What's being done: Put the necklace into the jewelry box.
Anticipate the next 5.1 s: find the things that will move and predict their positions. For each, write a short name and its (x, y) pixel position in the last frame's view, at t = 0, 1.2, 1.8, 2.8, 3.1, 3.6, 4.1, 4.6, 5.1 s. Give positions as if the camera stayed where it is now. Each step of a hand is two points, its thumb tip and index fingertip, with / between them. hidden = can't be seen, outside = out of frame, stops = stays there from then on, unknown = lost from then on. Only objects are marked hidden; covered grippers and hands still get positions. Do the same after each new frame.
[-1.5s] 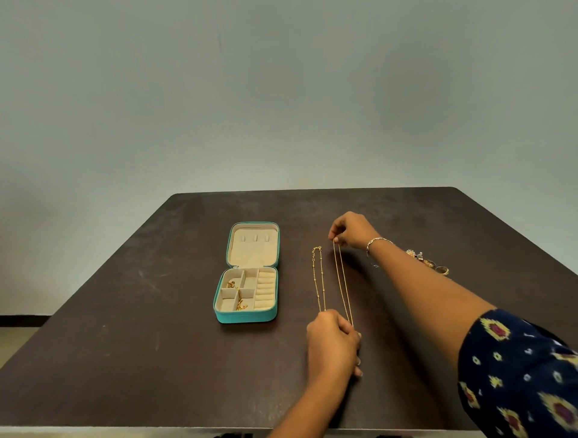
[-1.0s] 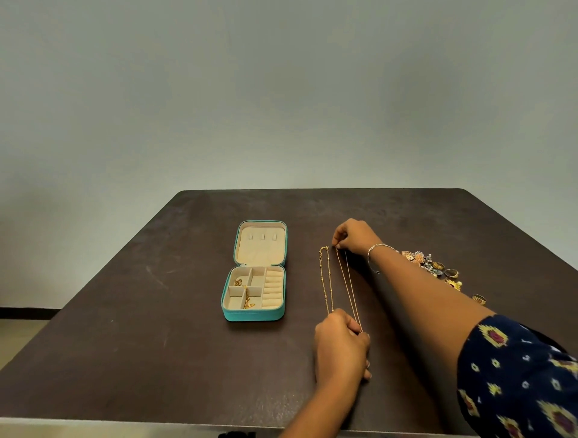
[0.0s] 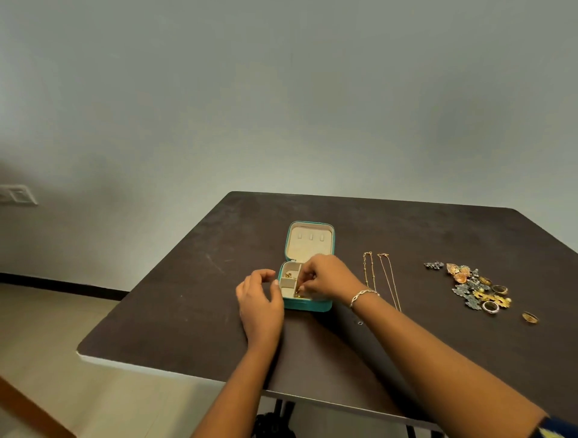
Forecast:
twisted gold chain necklace: (299, 293) (298, 292) (295, 281) (301, 249) (307, 232) (350, 213) (406, 229) (435, 268) (415, 280)
left hand: (273, 281)/(274, 274) (280, 285)/(284, 277) (281, 284)/(284, 277) (294, 237)/(298, 233) (291, 242)/(295, 238) (310, 264)/(313, 260) (370, 300)/(382, 300) (438, 345)/(440, 340) (425, 350)/(427, 343)
right hand: (301, 286)/(296, 283) (301, 286)/(300, 283) (298, 276)/(300, 280) (314, 210)/(304, 214) (318, 182)/(320, 177) (378, 146)/(377, 141) (434, 167)/(428, 158) (441, 204)/(435, 200) (406, 237)/(401, 236)

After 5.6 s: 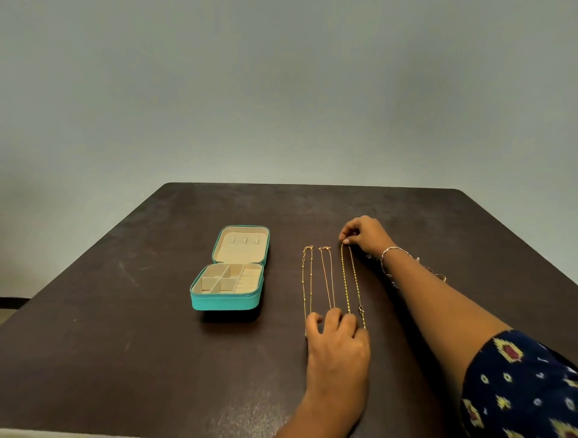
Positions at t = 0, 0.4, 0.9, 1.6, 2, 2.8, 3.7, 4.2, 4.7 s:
gold beaded necklace with pearl: (308, 284) (308, 284) (308, 284) (307, 287) (307, 289) (299, 284) (335, 294) (330, 299) (344, 300)
twisted gold chain necklace: (351, 282) (351, 309) stops
left hand: (367, 358)/(362, 350) (329, 307)/(335, 301) (276, 299)/(287, 289) (307, 243)/(311, 238) (303, 248)/(304, 249) (294, 222)/(299, 225) (331, 258)/(336, 252) (342, 264)/(338, 257) (350, 264)/(359, 260)
right hand: (347, 241)/(342, 240) (336, 265)/(332, 263) (306, 331)/(303, 329) (306, 331)/(309, 333) (306, 332)/(308, 334) (296, 343)/(295, 348) (353, 301)/(339, 258) (347, 302)/(337, 253) (337, 313)/(335, 275)

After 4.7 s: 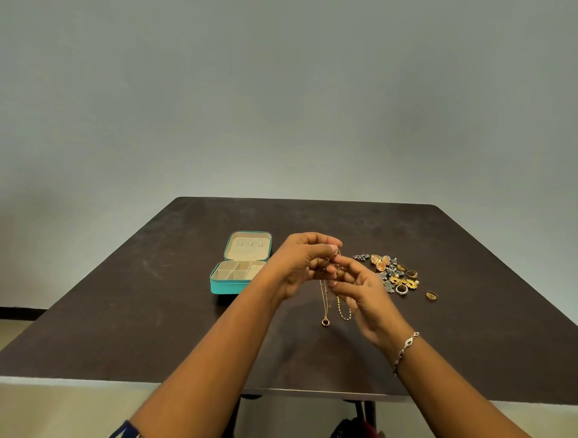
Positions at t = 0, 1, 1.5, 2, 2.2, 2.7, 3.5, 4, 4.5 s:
gold beaded necklace with pearl: (331, 278) (320, 259) (313, 262) (292, 262) (288, 249) (262, 243) (252, 254) stops
left hand: (336, 251)/(342, 247) (299, 265)/(298, 260) (225, 243)/(228, 242) (223, 266)/(225, 246) (229, 261)/(225, 244) (227, 270)/(228, 245) (232, 276)/(231, 255) stops
right hand: (327, 291)/(325, 261) (342, 247)/(346, 239) (332, 241)/(330, 234) (308, 240)/(303, 235) (290, 226)/(283, 223) (264, 219)/(257, 219) (255, 224)/(246, 228) (256, 261)/(252, 246) (253, 252)/(252, 237)

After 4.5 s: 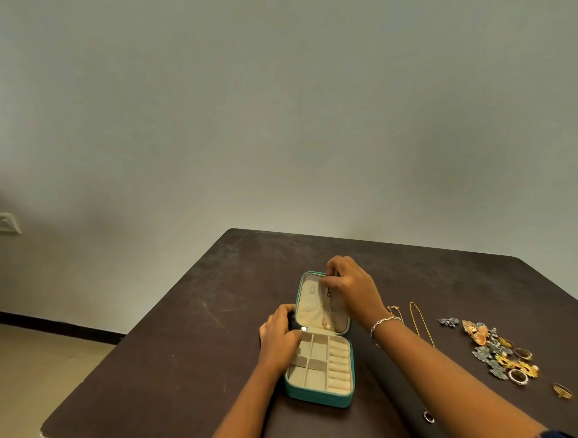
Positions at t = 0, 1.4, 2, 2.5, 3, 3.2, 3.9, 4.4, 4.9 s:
teal jewelry box: (322, 338) (324, 339) (342, 345) stops
thin gold necklace with ring pendant: (396, 314) (396, 314) (409, 358) (400, 355) (397, 352) (399, 339) (401, 324) (407, 337) (429, 371)
left hand: (301, 329)/(301, 306) (302, 311)/(291, 300) (389, 285)/(389, 281) (397, 310)/(396, 307) (388, 291)/(394, 295) (397, 276)/(403, 280) (414, 260)/(418, 265) (409, 279)/(417, 286) (443, 328)/(451, 336)
right hand: (324, 306)/(325, 290) (450, 423)/(438, 412) (438, 429)/(427, 419) (432, 418)/(432, 415) (431, 414)/(436, 414) (430, 422)/(437, 420) (431, 435)/(434, 425) (472, 392)/(468, 385) (505, 368)/(471, 344)

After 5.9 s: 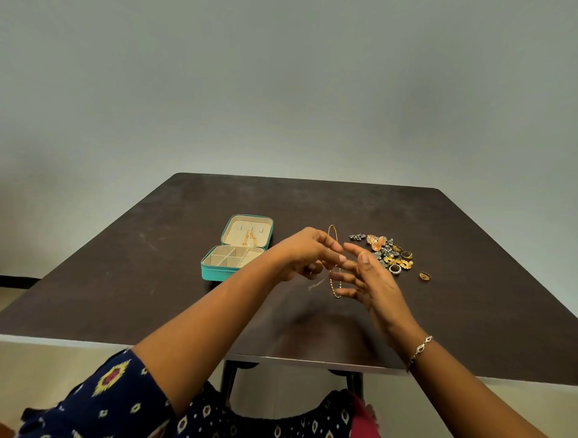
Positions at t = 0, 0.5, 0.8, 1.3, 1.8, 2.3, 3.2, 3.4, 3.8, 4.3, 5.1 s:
thin gold necklace with ring pendant: (322, 275) (337, 264) (329, 258) (339, 268) (325, 249) (308, 238) (289, 226) (283, 223) (270, 218) (242, 221) (235, 232)
left hand: (343, 259)/(343, 254) (346, 252)/(355, 248) (326, 229)/(329, 227) (311, 260)/(321, 251) (305, 254)/(308, 252) (285, 248)/(291, 247) (210, 215)/(211, 221) (229, 223)/(224, 233) (226, 238)/(234, 233) (226, 225)/(233, 224) (225, 224)/(232, 224)
right hand: (359, 254)/(339, 244) (334, 287)/(336, 259) (341, 285)/(341, 261) (360, 274)/(372, 267) (339, 233)/(342, 220) (327, 226)/(328, 209) (293, 197)/(290, 189) (282, 198)/(278, 190) (269, 190)/(266, 183) (241, 193)/(238, 188) (236, 206)/(231, 207)

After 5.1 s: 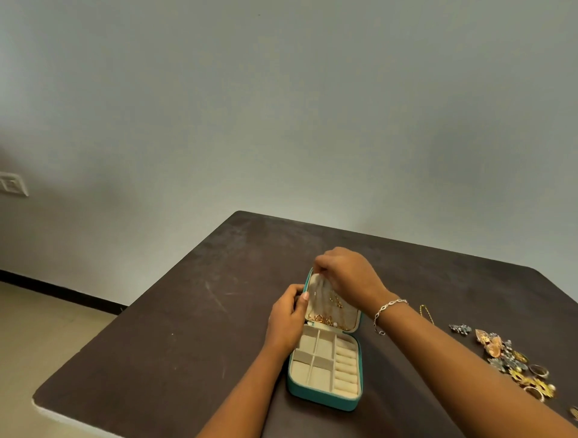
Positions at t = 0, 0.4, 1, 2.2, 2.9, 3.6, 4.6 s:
teal jewelry box: (329, 337) (327, 335) (327, 334) (325, 331) (349, 336) stops
twisted gold chain necklace: (426, 315) (426, 315) (426, 315) (426, 315) (460, 372) (443, 364) (446, 363)
left hand: (306, 292)/(313, 292) (307, 291)/(313, 291) (307, 292)/(314, 291) (306, 293)/(298, 284) (433, 299)/(429, 293) (416, 298)/(422, 305) (413, 294)/(425, 302)
right hand: (324, 274)/(319, 274) (324, 296)/(322, 284) (325, 276)/(322, 272) outside/(472, 429) (456, 434)/(464, 425) (472, 422)/(470, 428) (468, 435)/outside

